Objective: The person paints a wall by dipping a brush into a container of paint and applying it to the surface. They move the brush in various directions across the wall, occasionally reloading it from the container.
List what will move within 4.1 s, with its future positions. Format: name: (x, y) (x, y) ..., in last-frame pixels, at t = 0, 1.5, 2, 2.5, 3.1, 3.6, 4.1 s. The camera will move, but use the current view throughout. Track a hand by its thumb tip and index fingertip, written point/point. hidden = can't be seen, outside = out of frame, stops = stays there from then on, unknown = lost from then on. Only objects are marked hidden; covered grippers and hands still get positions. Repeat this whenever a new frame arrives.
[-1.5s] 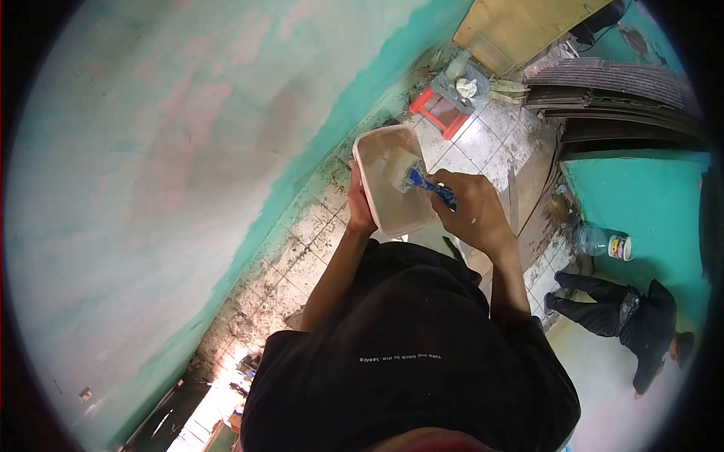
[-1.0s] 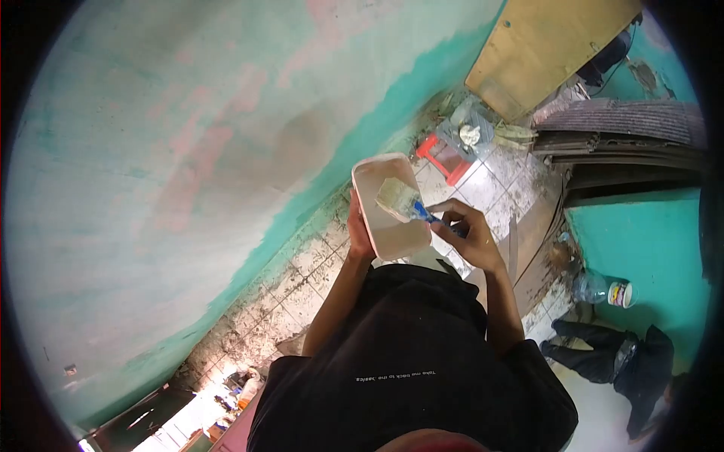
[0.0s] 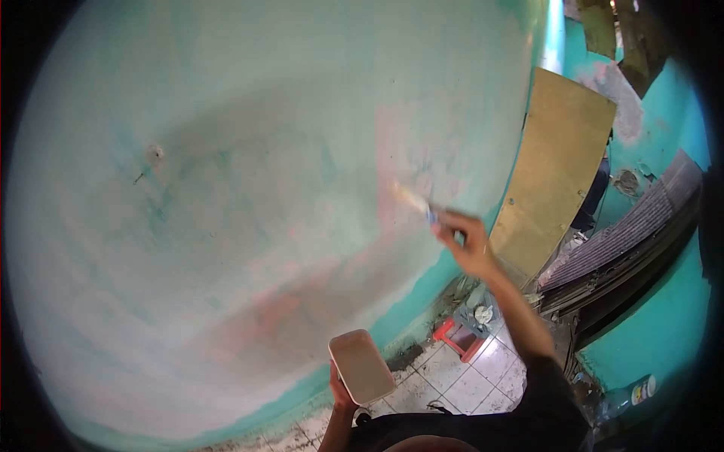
pink rectangular paint container: (362, 367) hidden (364, 325) (366, 322) (352, 330) (342, 335) (329, 342)
paintbrush with blue handle: (425, 208) hidden (393, 144) hidden hidden (387, 147) outside

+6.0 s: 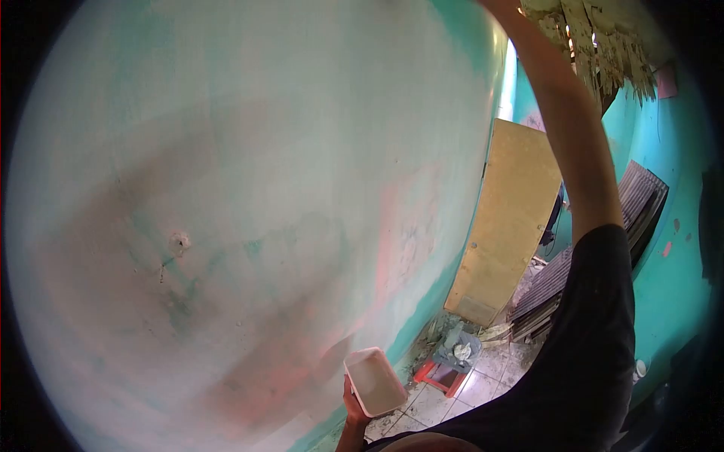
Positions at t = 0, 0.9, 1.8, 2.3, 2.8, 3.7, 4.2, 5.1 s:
pink rectangular paint container: hidden hidden (342, 427) (340, 428) (344, 428) (407, 420) (441, 426) (454, 426)
paintbrush with blue handle: hidden hidden (404, 59) (378, 267) (407, 310) (454, 380) (485, 399) (474, 422)

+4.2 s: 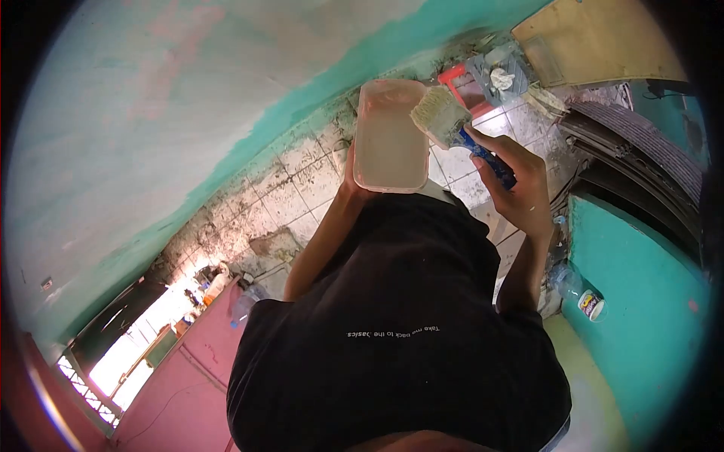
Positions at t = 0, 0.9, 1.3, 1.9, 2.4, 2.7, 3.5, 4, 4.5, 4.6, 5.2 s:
pink rectangular paint container: (391, 136) (408, 149) (422, 147) (391, 136) (297, 147) (263, 129) (238, 96) (242, 97) (241, 97) (221, 102) (233, 107)
paintbrush with blue handle: (463, 134) (428, 162) (443, 169) (436, 151) (371, 44) outside hidden outside outside outside outside
left hand: (378, 129)/(403, 121) (366, 124)/(403, 116) (381, 121)/(416, 117) (347, 122)/(380, 103) (264, 152)/(282, 129) (231, 133)/(247, 112) (212, 93)/(233, 78) (210, 93)/(237, 77) (213, 90)/(237, 75) (197, 97)/(220, 80) (206, 104)/(226, 88)
right hand: (481, 161)/(472, 127) (451, 180)/(441, 161) (465, 187)/(456, 169) (454, 162)/(446, 167) (377, 50)/(375, 59) outside unknown

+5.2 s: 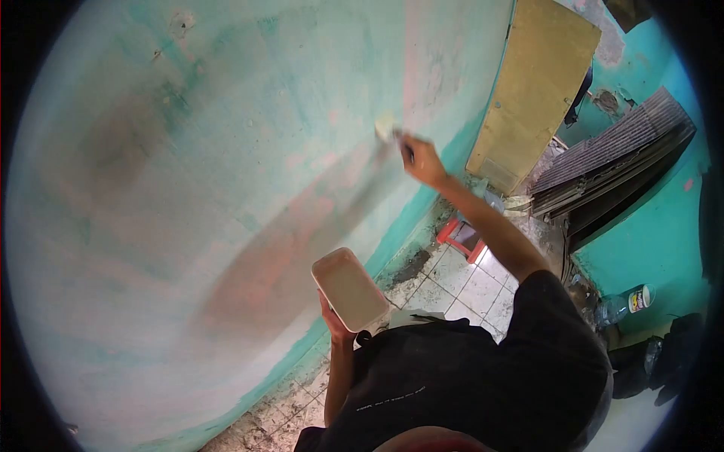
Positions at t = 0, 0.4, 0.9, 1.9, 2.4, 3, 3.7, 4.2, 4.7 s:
pink rectangular paint container: (350, 290) (356, 286) (378, 276) (516, 272) (495, 279) (383, 341) (367, 305) (363, 295) (355, 305)
paintbrush with blue handle: (396, 134) (404, 164) (411, 197) (543, 265) (538, 271) (447, 249) (393, 98) (398, 53) outside
left hand: (319, 291)/(338, 274) (326, 287)/(345, 271) (362, 282)/(380, 256) (492, 263)/(505, 257) (476, 275)/(484, 263) (363, 345)/(376, 324) (345, 308)/(361, 292) (342, 297)/(355, 285) (332, 311)/(350, 290)
right hand: (406, 147)/(398, 135) outside (422, 201)/(414, 192) (555, 267)/(547, 263) (550, 274)/(541, 269) (456, 263)/(454, 254) (404, 107)/(395, 94) (412, 64)/(400, 52) (417, 2)/outside

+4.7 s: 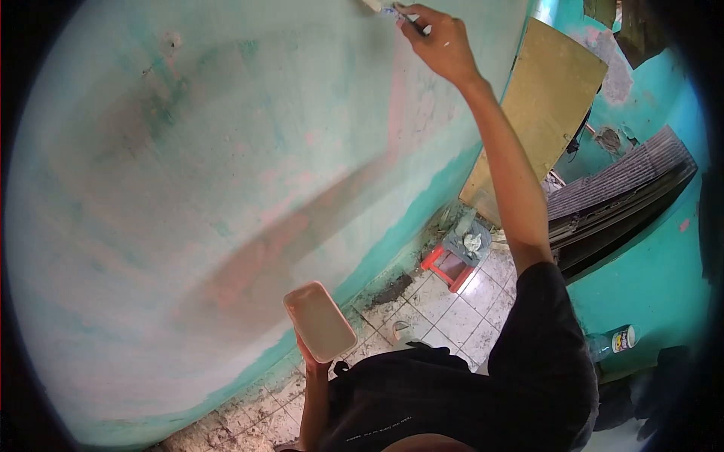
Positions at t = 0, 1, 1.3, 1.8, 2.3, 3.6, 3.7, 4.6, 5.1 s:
pink rectangular paint container: (320, 322) (337, 302) (347, 300) (344, 304) (339, 309) (352, 260) (357, 257) (336, 343) (358, 373)
paintbrush with blue handle: (390, 10) (385, 126) (388, 56) outside (383, 148) (379, 149) (390, 55) (380, 333) (373, 380)
left hand: (298, 325)/(318, 307) (314, 300)/(333, 285) (325, 298)/(345, 284) (320, 300)/(339, 282) (319, 311)/(337, 287) (335, 267)/(345, 247) (339, 261)/(353, 239) (325, 345)/(338, 331) (331, 365)/(352, 352)
right hand: (400, 31)/(400, 25) (395, 132)/(392, 130) (395, 72)/(391, 58) (406, 6)/outside (392, 151)/(392, 150) (387, 150)/(385, 148) (400, 59)/(397, 60) (401, 340)/(383, 326) (396, 380)/(376, 373)

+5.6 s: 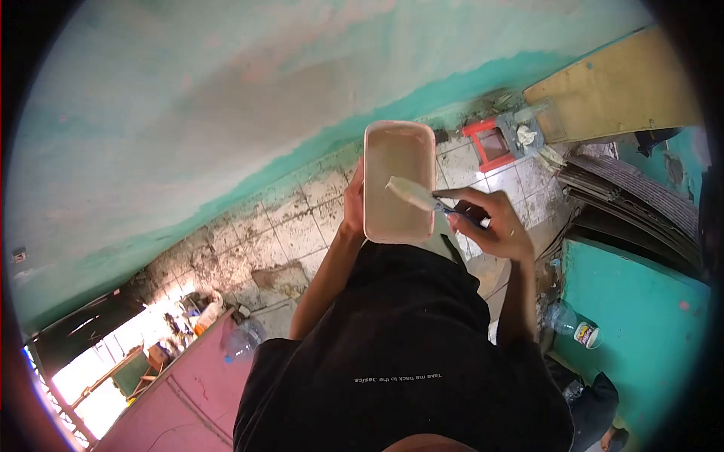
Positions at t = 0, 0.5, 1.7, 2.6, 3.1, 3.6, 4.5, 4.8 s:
pink rectangular paint container: (398, 182) (393, 158) (428, 127) (414, 138) (403, 129) (415, 121) (410, 127) (389, 133)
paintbrush with blue handle: (434, 203) (495, 96) hidden hidden hidden outside outside (443, 89)
left hand: (358, 162)/(390, 154) (359, 153)/(381, 134) (397, 115)/(418, 101) (376, 117)/(418, 103) (376, 124)/(396, 108) (391, 112)/(412, 99) (387, 123)/(405, 111) (366, 126)/(387, 119)
right hand: (456, 216)/(443, 197) (501, 118)/(493, 91) unknown

